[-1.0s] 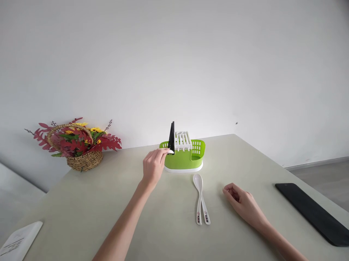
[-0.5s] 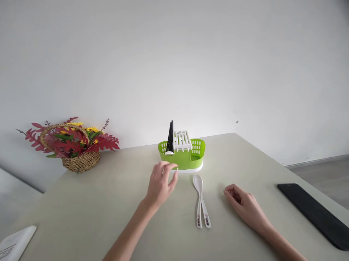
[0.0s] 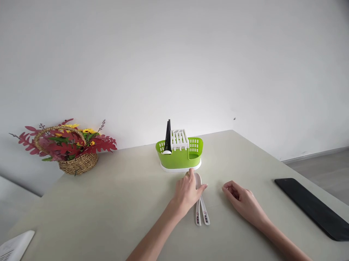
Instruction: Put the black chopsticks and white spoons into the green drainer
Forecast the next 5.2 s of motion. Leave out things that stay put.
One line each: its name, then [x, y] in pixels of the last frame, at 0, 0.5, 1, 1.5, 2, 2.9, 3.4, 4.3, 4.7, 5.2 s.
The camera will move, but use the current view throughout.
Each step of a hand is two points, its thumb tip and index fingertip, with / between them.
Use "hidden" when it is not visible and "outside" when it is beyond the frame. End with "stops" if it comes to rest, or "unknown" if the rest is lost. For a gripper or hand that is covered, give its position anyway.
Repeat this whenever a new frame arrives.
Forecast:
white spoon: [198, 205] [190, 208] [185, 205] [178, 202] [170, 200] [155, 145] [159, 151] stops
white spoon: [203, 204] [203, 204] [203, 204] [203, 204] [203, 204] [203, 204] [203, 204] [203, 204] [201, 210] [188, 162]
left hand: [205, 186]/[196, 174] [199, 183]/[195, 177] [191, 186]/[189, 178] [176, 183]/[174, 178] [176, 175]/[175, 176] [151, 142]/[150, 141] [157, 151]/[155, 150] [191, 179]/[186, 177] [206, 184]/[201, 188] [175, 141]/[173, 146]

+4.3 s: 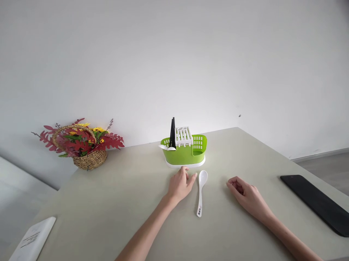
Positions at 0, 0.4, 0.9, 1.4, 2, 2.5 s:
white spoon: [201, 193] [202, 197] [189, 150] [149, 130] [157, 141] [161, 145]
left hand: [195, 174]/[190, 172] [210, 178]/[204, 183] [179, 137]/[177, 141] [141, 126]/[138, 128] [153, 140]/[155, 138] [155, 146]/[159, 142]

